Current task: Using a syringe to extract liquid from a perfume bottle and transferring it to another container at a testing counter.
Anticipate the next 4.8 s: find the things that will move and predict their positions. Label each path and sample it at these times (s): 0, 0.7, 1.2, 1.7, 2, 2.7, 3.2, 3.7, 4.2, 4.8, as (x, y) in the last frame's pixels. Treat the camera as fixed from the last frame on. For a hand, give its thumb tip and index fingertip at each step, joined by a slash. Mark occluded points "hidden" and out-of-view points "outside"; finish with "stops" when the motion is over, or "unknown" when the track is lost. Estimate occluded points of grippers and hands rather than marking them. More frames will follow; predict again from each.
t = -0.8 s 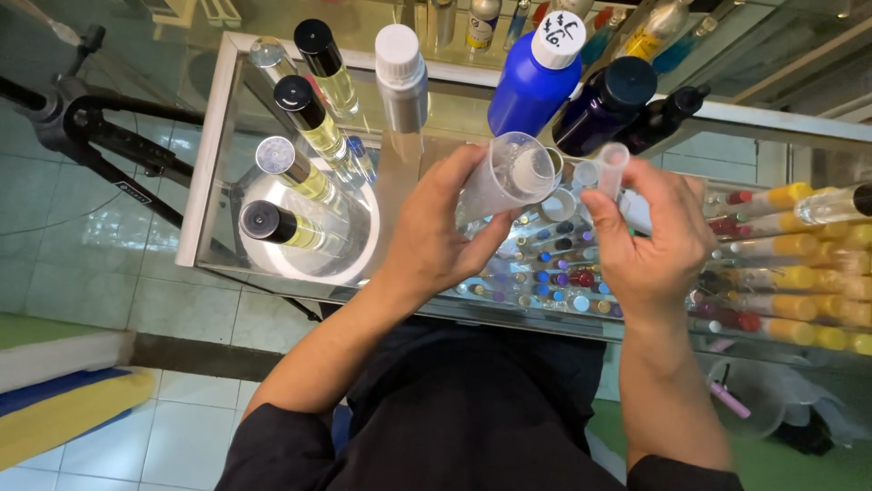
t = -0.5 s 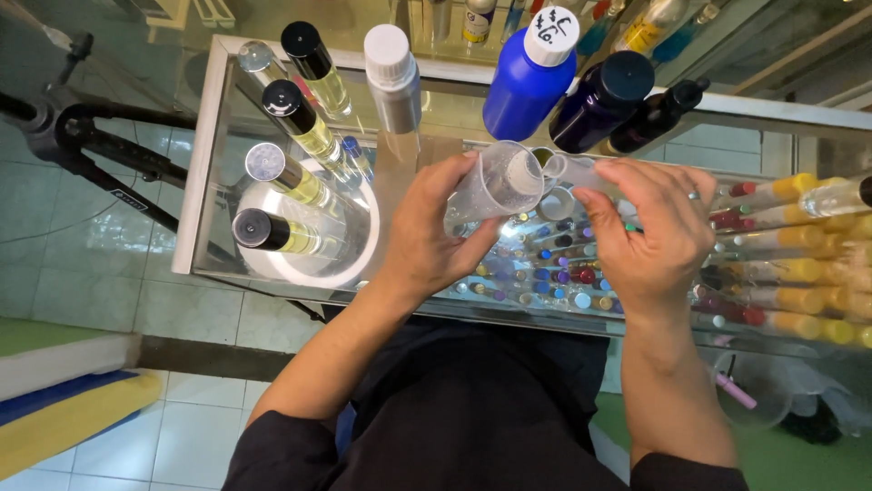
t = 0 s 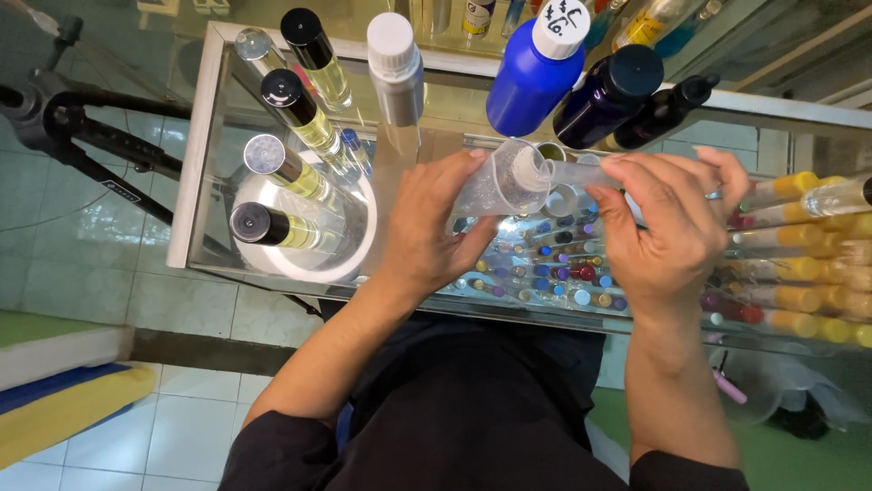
right hand: (588, 172)/(605, 168) (595, 170)/(608, 161) (599, 166)/(614, 161) stops

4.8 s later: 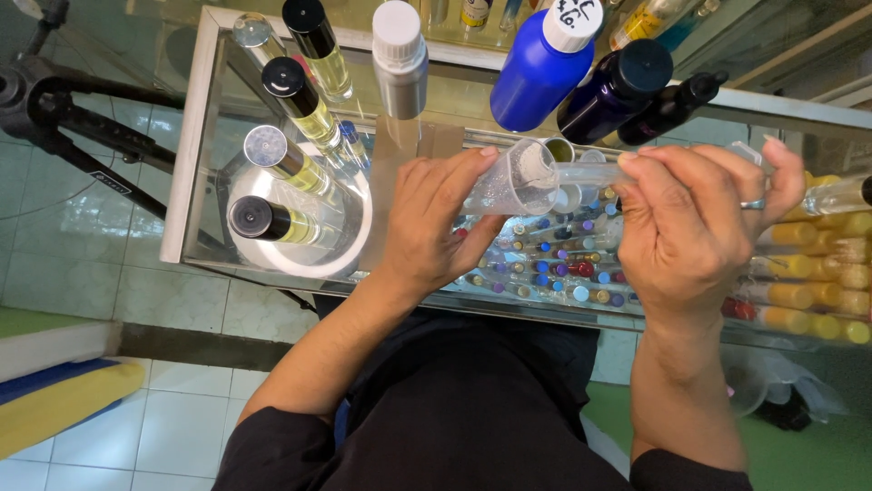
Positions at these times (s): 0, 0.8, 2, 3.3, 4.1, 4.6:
clear plastic measuring cup: (512, 183) (512, 184) (512, 184) (498, 182) (462, 172) (464, 167)
slim plastic graduated cylinder: (613, 173) (614, 174) (612, 178) (782, 151) (720, 141) (720, 141)
left hand: (506, 204)/(487, 158) (506, 205)/(487, 158) (505, 204)/(486, 159) (496, 201)/(471, 155) (478, 193)/(450, 141) (486, 191)/(450, 139)
right hand: (611, 161)/(625, 157) (607, 162)/(624, 159) (598, 164)/(615, 161) (744, 142)/(805, 125) (671, 236)/(688, 212) (660, 240)/(676, 222)

